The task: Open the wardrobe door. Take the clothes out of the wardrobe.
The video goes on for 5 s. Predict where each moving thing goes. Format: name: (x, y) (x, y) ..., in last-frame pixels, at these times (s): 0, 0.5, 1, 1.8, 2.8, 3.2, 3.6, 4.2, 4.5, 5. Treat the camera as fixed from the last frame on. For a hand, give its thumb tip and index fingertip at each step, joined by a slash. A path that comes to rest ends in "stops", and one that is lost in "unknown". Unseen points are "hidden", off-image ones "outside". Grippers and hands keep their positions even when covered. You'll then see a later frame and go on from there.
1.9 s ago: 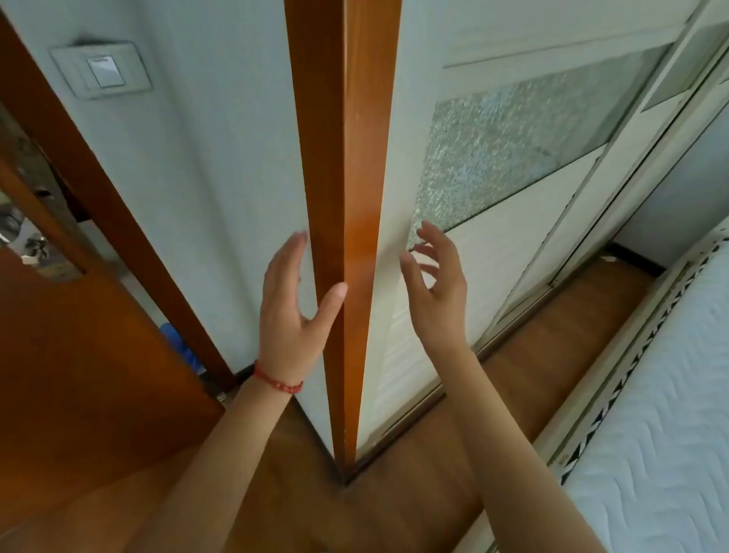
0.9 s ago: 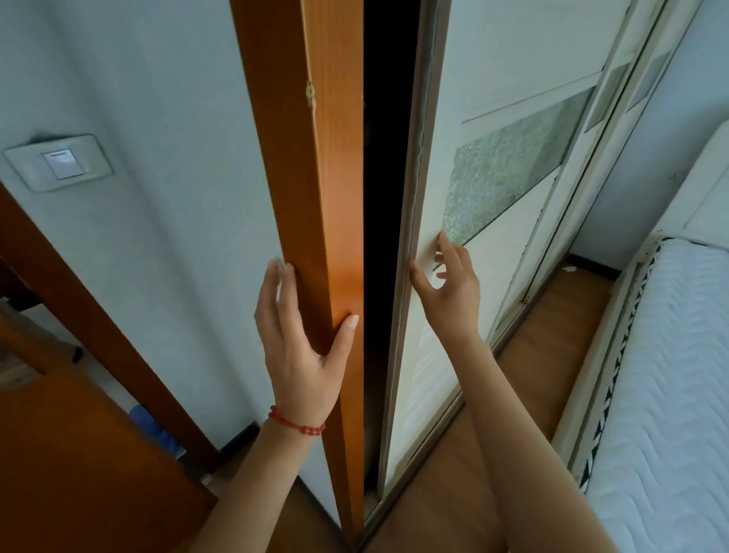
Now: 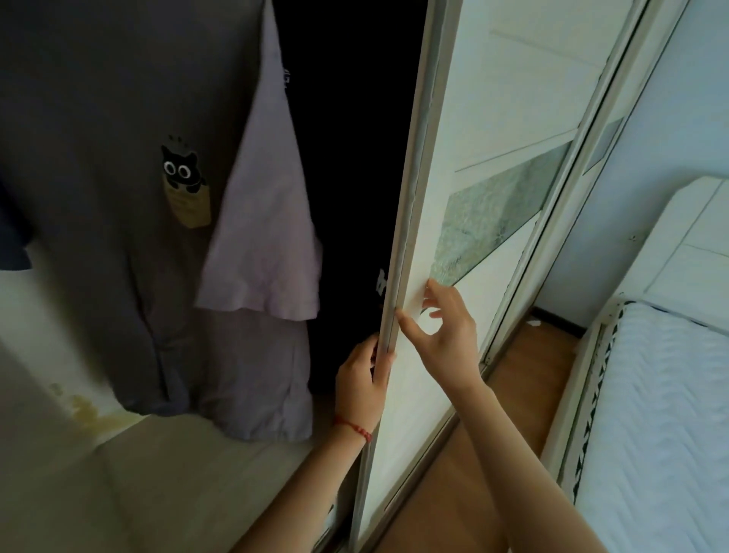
white sliding wardrobe door: (476, 251) (518, 213) (535, 194) (577, 129) stops
black Li-Ning shirt on blue hanger: (347, 182) (347, 182) (347, 182) (347, 182) (286, 167) (294, 174) (295, 177) (330, 334) (333, 411) (332, 440)
navy printed shorts on purple hanger: hidden (395, 146) (395, 146) (395, 146) (378, 149) (396, 132) (410, 111) (438, 290) (433, 324) (408, 340)
left hand: (397, 345)/(387, 331) (458, 288)/(439, 289) (487, 252)/(467, 263) (482, 176)/(480, 168) outside outside outside (313, 166)/(344, 184) (301, 250)/(330, 258) (282, 330)/(311, 326)
right hand: (396, 309)/(418, 283) (457, 264)/(474, 243) (489, 236)/(501, 221) (486, 144)/(485, 124) outside outside outside (422, 219)/(440, 238) (416, 257)/(430, 273) (388, 280)/(399, 295)

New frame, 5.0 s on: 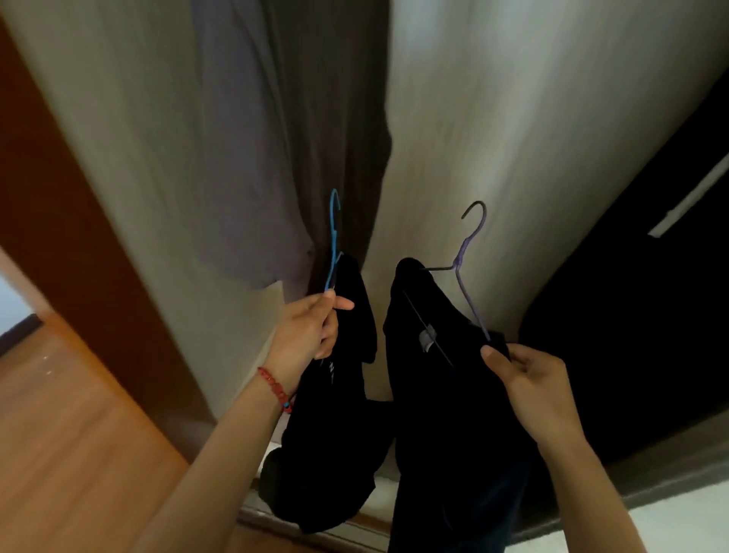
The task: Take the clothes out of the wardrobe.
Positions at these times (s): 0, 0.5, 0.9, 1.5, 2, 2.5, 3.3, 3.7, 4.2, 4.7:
black Li-Ning shirt on blue hanger: (330, 422) outside outside outside outside outside hidden hidden hidden hidden
navy printed shorts on purple hanger: (456, 428) (453, 460) (370, 508) outside outside outside hidden hidden hidden hidden
left hand: (328, 289)/(351, 307) (213, 461)/(264, 461) outside unknown
right hand: (481, 344)/(479, 371) (437, 392)/(439, 409) (323, 472)/(346, 497) outside/(42, 502) outside outside unknown

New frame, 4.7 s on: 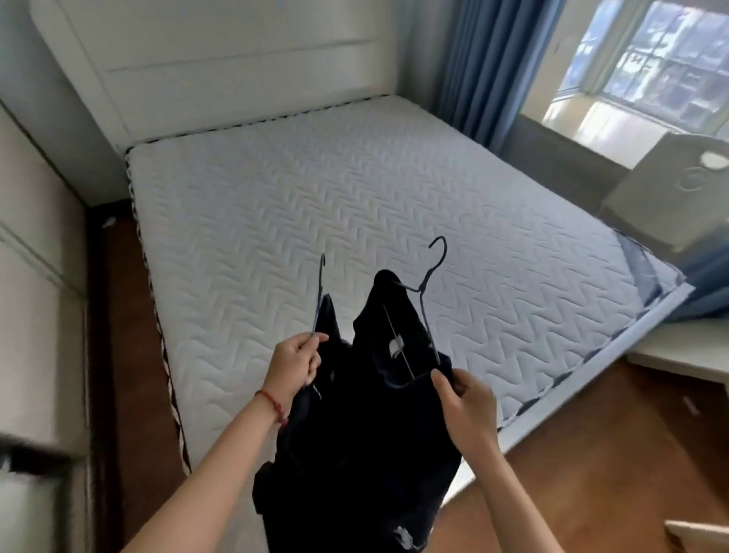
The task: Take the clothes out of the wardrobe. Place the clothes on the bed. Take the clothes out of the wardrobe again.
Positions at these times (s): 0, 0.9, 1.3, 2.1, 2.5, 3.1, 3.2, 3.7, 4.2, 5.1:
black Li-Ning shirt on blue hanger: (302, 462) (332, 454) (314, 464) (314, 464) (314, 464) hidden hidden hidden hidden hidden
navy printed shorts on purple hanger: (399, 422) (407, 430) (397, 387) (397, 387) (397, 387) hidden hidden hidden hidden hidden
left hand: (314, 337)/(327, 340) (346, 413)/(347, 409) (254, 501)/(263, 498) outside outside outside outside outside unknown
right hand: (434, 372)/(443, 398) (435, 393)/(434, 389) (362, 433)/(363, 424) outside outside outside outside outside unknown

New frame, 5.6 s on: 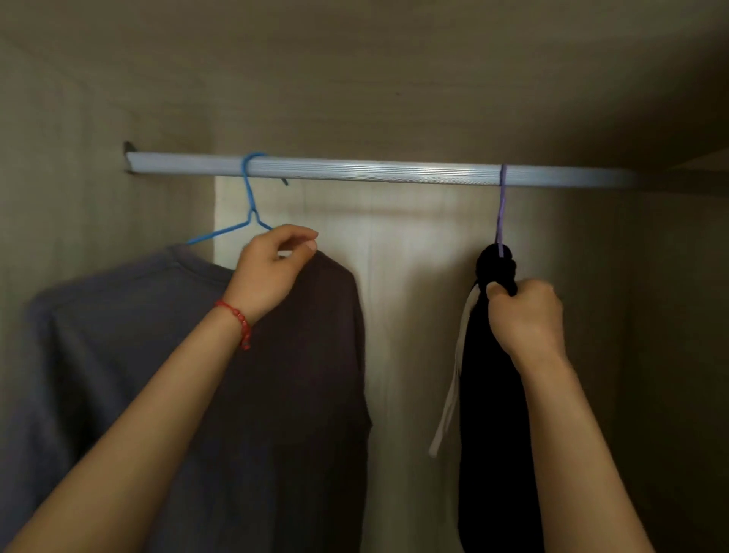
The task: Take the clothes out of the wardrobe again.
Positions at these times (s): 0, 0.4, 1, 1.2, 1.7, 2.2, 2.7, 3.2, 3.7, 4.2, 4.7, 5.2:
grey T-shirt on blue hanger: (216, 410) (226, 414) (264, 394) (276, 379) (288, 488) outside outside outside hidden hidden hidden hidden
black drawstring pants on purple hanger: (496, 422) (456, 419) (472, 397) (468, 394) (464, 464) outside outside outside outside outside hidden hidden
left hand: (311, 239)/(320, 233) (218, 237)/(216, 221) (231, 225)/(241, 215) (233, 206)/(242, 196) (272, 321)/(281, 317) (236, 514)/(249, 521) outside outside unknown
right hand: (494, 280)/(493, 294) (478, 280)/(483, 293) (488, 264)/(490, 275) (479, 272)/(481, 273) (470, 371)/(469, 369) (438, 498)/(437, 503) outside outside outside unknown

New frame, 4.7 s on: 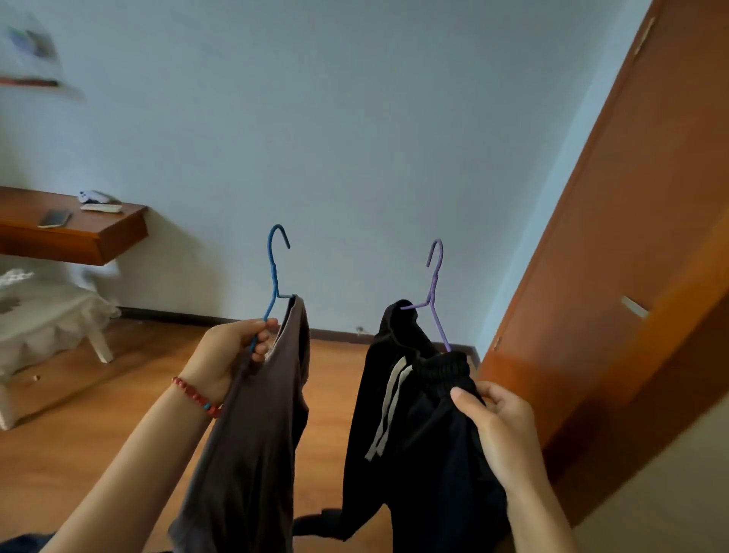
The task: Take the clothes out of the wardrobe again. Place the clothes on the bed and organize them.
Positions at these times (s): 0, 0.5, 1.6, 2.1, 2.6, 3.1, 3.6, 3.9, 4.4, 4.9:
grey T-shirt on blue hanger: (251, 450) (230, 354) (128, 246) (71, 212) (15, 129) outside outside outside outside outside
black drawstring pants on purple hanger: (424, 456) (348, 296) (206, 214) (80, 209) outside outside outside outside outside outside
left hand: (264, 321)/(279, 322) (212, 249)/(224, 249) (31, 213)/(44, 204) outside outside outside outside outside unknown
right hand: (449, 386)/(444, 388) (356, 258)/(354, 260) (195, 193)/(194, 191) (47, 184)/(52, 180) outside outside outside outside outside outside

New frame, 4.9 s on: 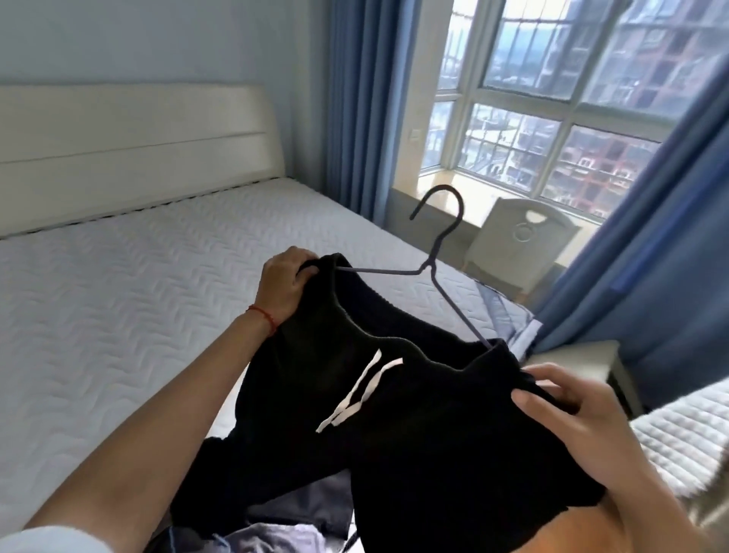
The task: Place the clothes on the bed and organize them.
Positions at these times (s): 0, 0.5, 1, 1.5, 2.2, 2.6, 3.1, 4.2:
black drawstring pants on purple hanger: (399, 439) (720, 495) (646, 383) (577, 284) (549, 236) (531, 246) (503, 254) (422, 299)
left hand: (314, 266)/(315, 264) (588, 251)/(558, 251) (545, 239)/(529, 239) (515, 213)/(502, 219) (490, 198)/(487, 199) (476, 221)/(474, 220) (446, 234)/(443, 236) (371, 278)/(368, 279)
right hand: (505, 393)/(505, 387) outside outside (654, 232)/(650, 225) (581, 189)/(578, 186) (553, 200)/(548, 198) (507, 211)/(505, 211) (414, 257)/(415, 258)

